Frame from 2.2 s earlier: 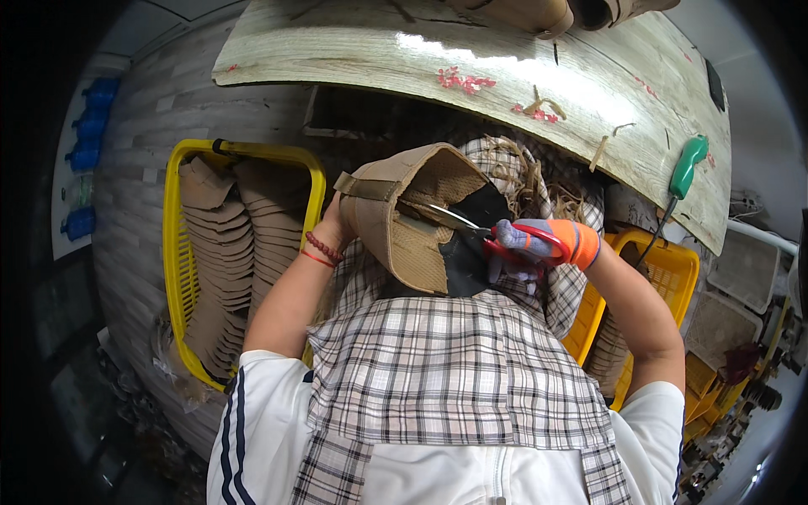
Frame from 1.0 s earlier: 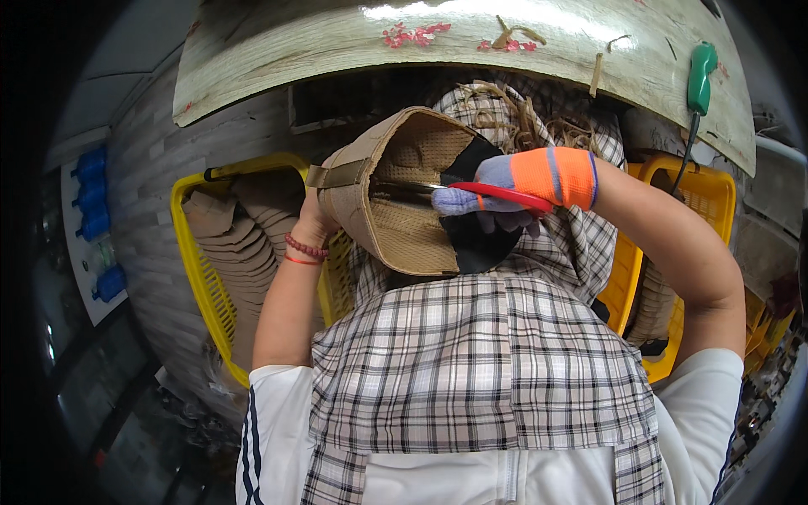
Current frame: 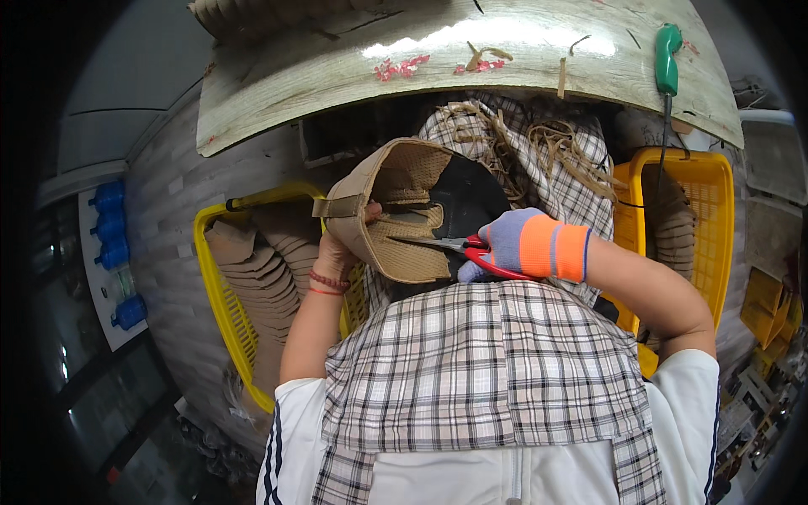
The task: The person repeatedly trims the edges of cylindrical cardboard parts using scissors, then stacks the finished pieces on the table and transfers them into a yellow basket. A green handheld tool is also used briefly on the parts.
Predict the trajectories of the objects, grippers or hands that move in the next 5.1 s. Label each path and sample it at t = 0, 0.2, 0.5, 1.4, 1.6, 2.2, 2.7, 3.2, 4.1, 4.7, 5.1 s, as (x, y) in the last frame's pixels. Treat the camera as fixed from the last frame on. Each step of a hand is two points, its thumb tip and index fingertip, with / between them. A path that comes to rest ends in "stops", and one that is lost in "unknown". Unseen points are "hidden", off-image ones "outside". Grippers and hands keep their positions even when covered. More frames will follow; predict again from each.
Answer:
red-handled scissors: (465, 247) (461, 243) (555, 175) (627, 76) stops
single tan boot upper: (407, 211) (405, 211) (319, 179) (309, 113) (209, 150) (318, 117) (280, 135) (146, 163) (212, 83) (175, 81) (203, 37)
stack of nested tan boot uppers: (290, 15) (290, 15) (290, 15) (290, 15) (290, 15) (290, 15) (290, 15) (290, 15) (290, 15) (290, 15) outside
left hand: (366, 210)/(361, 196) (368, 208)/(364, 187) (255, 193)/(252, 166) (250, 187)/(245, 165) (209, 194)/(185, 192) (313, 180)/(269, 144) (268, 193)/(273, 176) (201, 203)/(203, 207) (262, 108)/(231, 86) (203, 79)/(197, 72) (226, 50)/(224, 32)
right hand: (460, 283)/(498, 254) (456, 275)/(491, 259) (535, 187)/(553, 180) (555, 73)/(548, 53) (521, 83)/(495, 53) (376, 96)/(374, 90) (353, 132)/(352, 128) (385, 109)/(377, 102) (334, 75)/(324, 54) (531, 68)/(510, 45) outside

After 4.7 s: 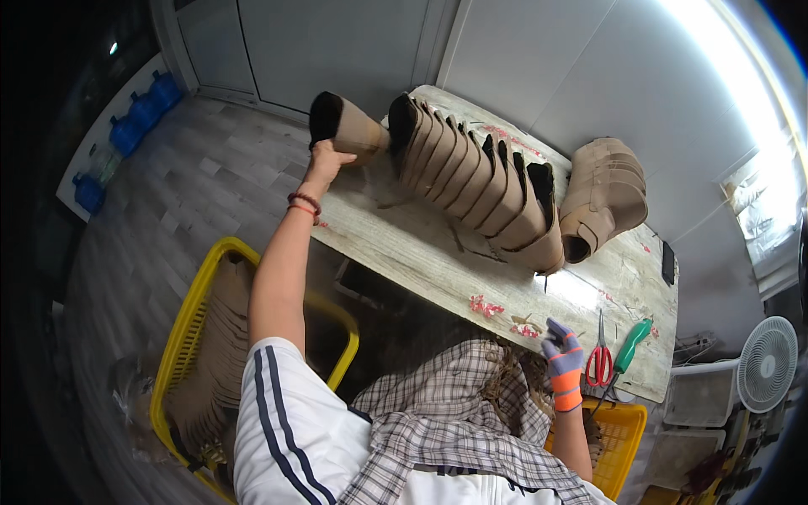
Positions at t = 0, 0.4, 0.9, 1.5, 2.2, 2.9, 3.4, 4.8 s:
single tan boot upper: (347, 126) (399, 129) (402, 135) (416, 132) (476, 234) (591, 358) (598, 299) (612, 257)
stack of nested tan boot uppers: (480, 183) (498, 196) (498, 196) (502, 193) (509, 202) stops
stack of nested tan boot uppers: (605, 196) (605, 196) (605, 196) (605, 196) (605, 196) (605, 196) (611, 206) (598, 180)
left hand: (365, 156)/(364, 142) (401, 162)/(413, 146) (404, 174)/(417, 159) (436, 156)/(444, 147) (407, 287)/(434, 268) (562, 367)/(578, 356) (589, 246)/(572, 194) (599, 198)/(579, 173)
right hand: (555, 343)/(554, 324) (573, 274)/(568, 270) (571, 277)/(566, 269) (556, 276)/(554, 261) (532, 320)/(540, 302) (603, 367)/(588, 348) (594, 301)/(603, 306) (615, 263)/(615, 260)

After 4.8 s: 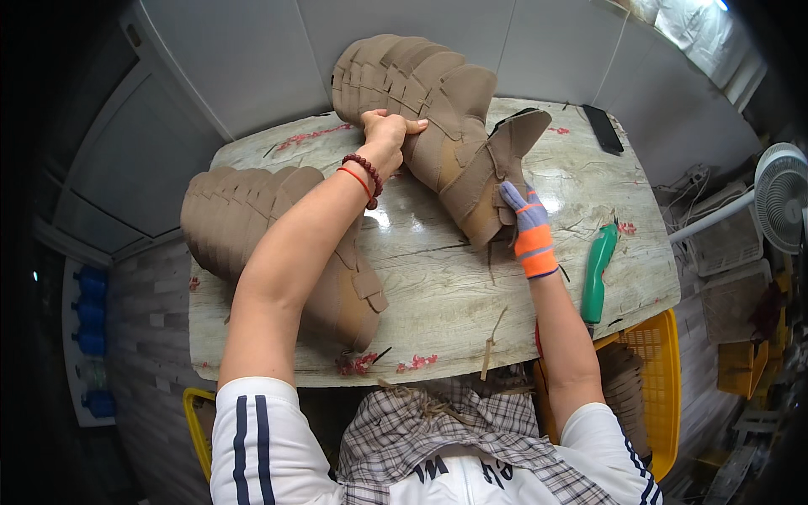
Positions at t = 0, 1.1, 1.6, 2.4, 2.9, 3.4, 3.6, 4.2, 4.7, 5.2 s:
single tan boot upper: (495, 177) (467, 146) (489, 157) hidden hidden hidden hidden hidden hidden hidden
stack of nested tan boot uppers: (265, 240) (265, 240) (265, 240) (265, 240) (265, 240) (265, 240) (265, 240) (282, 254) (280, 276) (210, 265)
stack of nested tan boot uppers: (414, 101) (395, 103) (411, 112) (507, 241) (621, 415) (444, 487) (490, 332) (303, 414) stops
left hand: (425, 122)/(387, 112) (345, 110)/(344, 109) (357, 86)/(355, 83) (543, 268)/(531, 193) (577, 285)/(576, 266) (575, 365)/(602, 346) (418, 351)/(421, 340) (352, 328)/(371, 300) (357, 328)/(374, 309) (256, 364)/(256, 358)
right hand: (499, 184)/(504, 176) (465, 137)/(484, 146) (505, 135)/(487, 142) (486, 245)/(482, 214) (736, 286)/(741, 265) (578, 216)/(571, 210) (585, 212)/(576, 196) (591, 183)/(622, 151) (233, 260)/(229, 238) (205, 246)/(227, 223)

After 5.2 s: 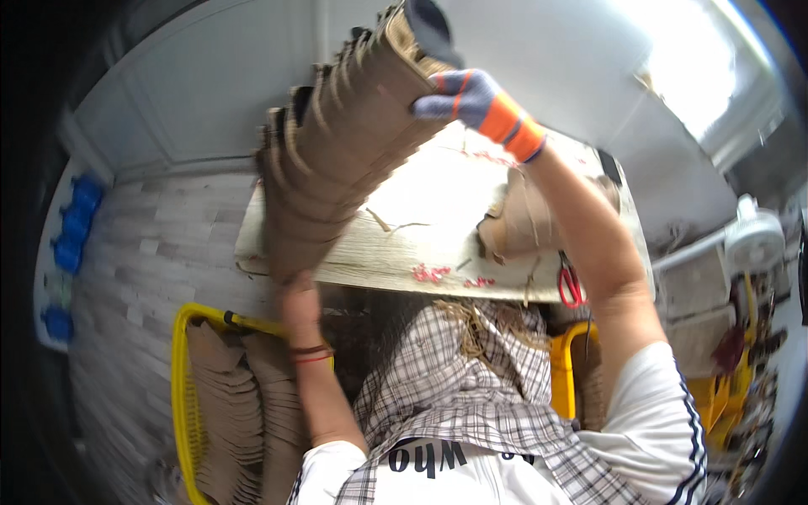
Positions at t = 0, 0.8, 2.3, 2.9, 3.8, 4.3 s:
stack of nested tan boot uppers: (347, 145) (358, 212) (375, 216) (367, 224) (395, 209) (384, 213)
stack of nested tan boot uppers: (530, 215) (564, 212) (551, 206) (548, 208) (538, 215) (527, 203)
left hand: (311, 271)/(309, 269) (237, 262)/(249, 253) (270, 247)/(279, 228) (253, 253)/(268, 253) (287, 253)/(316, 234) (293, 257)/(300, 250)
right hand: (411, 112)/(423, 110) (535, 238)/(570, 225) (527, 217)/(549, 228) (592, 220)/(593, 224) (584, 219)/(570, 199) (565, 222)/(556, 207)

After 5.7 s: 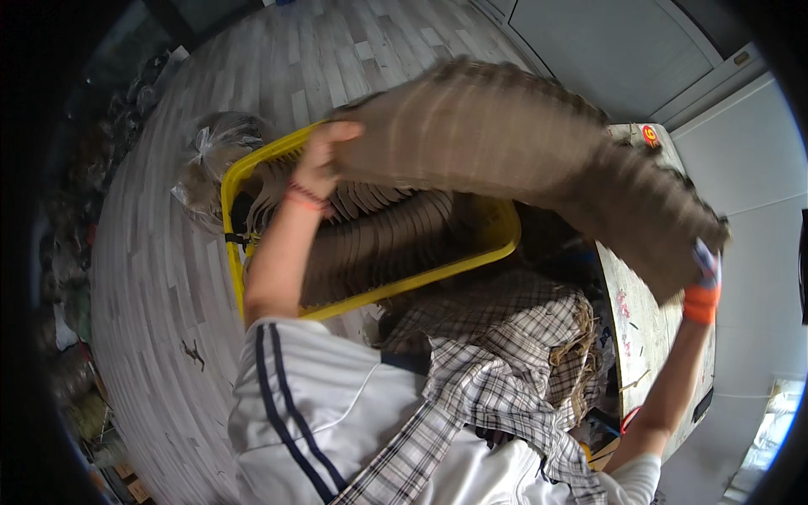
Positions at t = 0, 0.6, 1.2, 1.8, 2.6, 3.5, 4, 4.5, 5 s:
stack of nested tan boot uppers: (473, 133) (268, 177) (276, 176) (278, 172) (284, 178) (300, 171) (300, 171) hidden hidden
stack of nested tan boot uppers: (650, 215) (381, 126) (392, 134) (404, 132) (399, 138) (407, 139) (407, 139) hidden hidden
left hand: (344, 129)/(358, 125) (202, 235)/(206, 234) (215, 246)/(205, 245) (229, 223)/(210, 227) (290, 202)/(275, 172) (261, 203)/(245, 188) (595, 376)/(603, 372) (554, 351)/(563, 356) (588, 466)/(595, 473)
right hand: (690, 247)/(690, 230) (409, 136)/(425, 126) (415, 165)/(446, 149) (497, 178)/(476, 189) (482, 189)/(464, 193) (581, 227)/(531, 206) (646, 362)/(629, 316) (530, 484)/(531, 477) (498, 480)/(488, 477)

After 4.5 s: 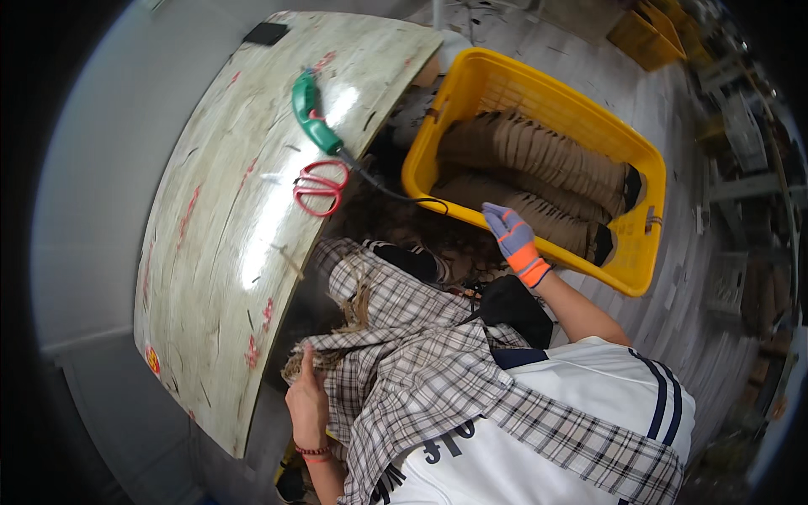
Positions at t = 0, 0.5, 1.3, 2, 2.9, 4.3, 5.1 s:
long stack of nested tan boot uppers: (549, 154) (549, 154) (538, 166) (535, 166) (539, 170) (546, 165) (157, 239)
left hand: (313, 375)/(311, 354) (382, 275)/(393, 233) (445, 142)/(428, 158) (423, 152)/(412, 165) (439, 143)/(423, 149) (455, 112)/(457, 101) (198, 452)/(194, 451)
right hand: (490, 215)/(484, 209) (508, 242)/(513, 248) (630, 200)/(616, 202) (628, 221)/(617, 216) (634, 233)/(629, 232) (635, 246)/(632, 237) (290, 123)/(265, 71)

